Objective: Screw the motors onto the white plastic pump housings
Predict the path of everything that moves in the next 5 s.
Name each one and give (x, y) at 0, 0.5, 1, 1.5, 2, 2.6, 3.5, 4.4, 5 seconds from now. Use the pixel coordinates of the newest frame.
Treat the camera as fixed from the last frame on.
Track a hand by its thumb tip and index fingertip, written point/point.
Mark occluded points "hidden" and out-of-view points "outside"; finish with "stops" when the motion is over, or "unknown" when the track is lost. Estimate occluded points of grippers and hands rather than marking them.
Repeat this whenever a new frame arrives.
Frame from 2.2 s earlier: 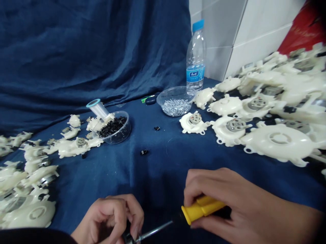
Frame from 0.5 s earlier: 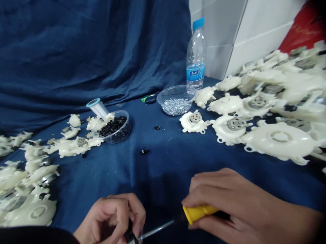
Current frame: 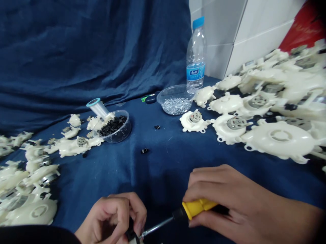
yellow-handled screwdriver: (190, 210) (189, 207) (190, 208) (190, 209) (192, 211) (191, 211) (194, 212) (190, 193) (185, 194)
white plastic pump housing with motor: (134, 241) (135, 243) (135, 242) (137, 242) (136, 243) (137, 243) outside (147, 237) (151, 237)
left hand: outside/(106, 238) outside/(108, 240) outside/(109, 238) outside/(110, 241) outside outside/(108, 241) outside/(108, 239) (140, 204)/(147, 191) (144, 194)/(153, 191)
right hand: (189, 214)/(188, 213) (189, 210)/(188, 213) (191, 211)/(188, 207) (191, 211)/(187, 208) (194, 219)/(189, 213) (191, 219)/(189, 219) (196, 214)/(186, 212) (186, 204)/(179, 197) (183, 202)/(180, 197)

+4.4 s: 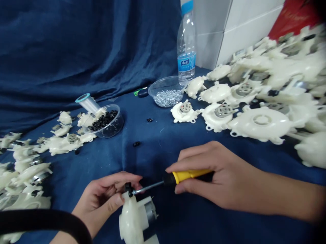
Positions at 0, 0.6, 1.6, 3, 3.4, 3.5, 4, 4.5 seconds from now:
yellow-handled screwdriver: (178, 177) (173, 178) (130, 173) (135, 171) (133, 173) (132, 175) (133, 175) (143, 170)
white plastic pump housing with motor: (137, 220) (141, 219) (138, 225) (138, 220) (134, 227) (134, 230) (130, 243) (122, 234)
left hand: (130, 191)/(138, 179) (134, 182)/(144, 179) (131, 187)/(135, 173) (141, 175)/(142, 168) (136, 166)/(147, 178) (137, 168)/(148, 185) unknown
right hand: (173, 187)/(168, 181) (170, 186)/(167, 181) (114, 205)/(128, 183) (129, 201)/(131, 182) (126, 203)/(131, 186) (122, 208)/(131, 188) (116, 211)/(135, 184) outside/(141, 166)

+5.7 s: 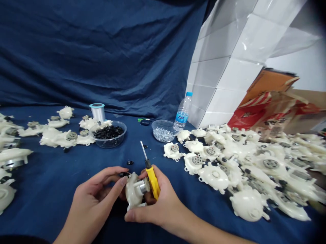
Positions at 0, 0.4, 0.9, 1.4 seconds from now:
yellow-handled screwdriver: (150, 171) (149, 171) (149, 172) (171, 168)
white plastic pump housing with motor: (136, 192) (135, 191) (135, 193) (145, 212)
left hand: (128, 175)/(126, 171) (128, 173)/(126, 172) (130, 177)/(130, 179) (137, 205)/(145, 205)
right hand: (126, 239)/(144, 180) (125, 234)/(142, 180) (125, 235)/(143, 180) (168, 169)/(162, 174)

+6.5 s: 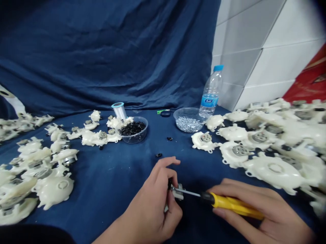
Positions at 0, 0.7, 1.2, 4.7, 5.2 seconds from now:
left hand: (169, 196)/(180, 186) (172, 198)/(184, 186) (172, 199)/(181, 192) (170, 204)/(179, 193) (171, 207)/(181, 194)

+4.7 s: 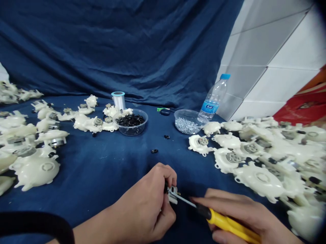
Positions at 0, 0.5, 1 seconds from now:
left hand: (163, 199)/(176, 189) (165, 202)/(178, 190) (164, 182)/(171, 185)

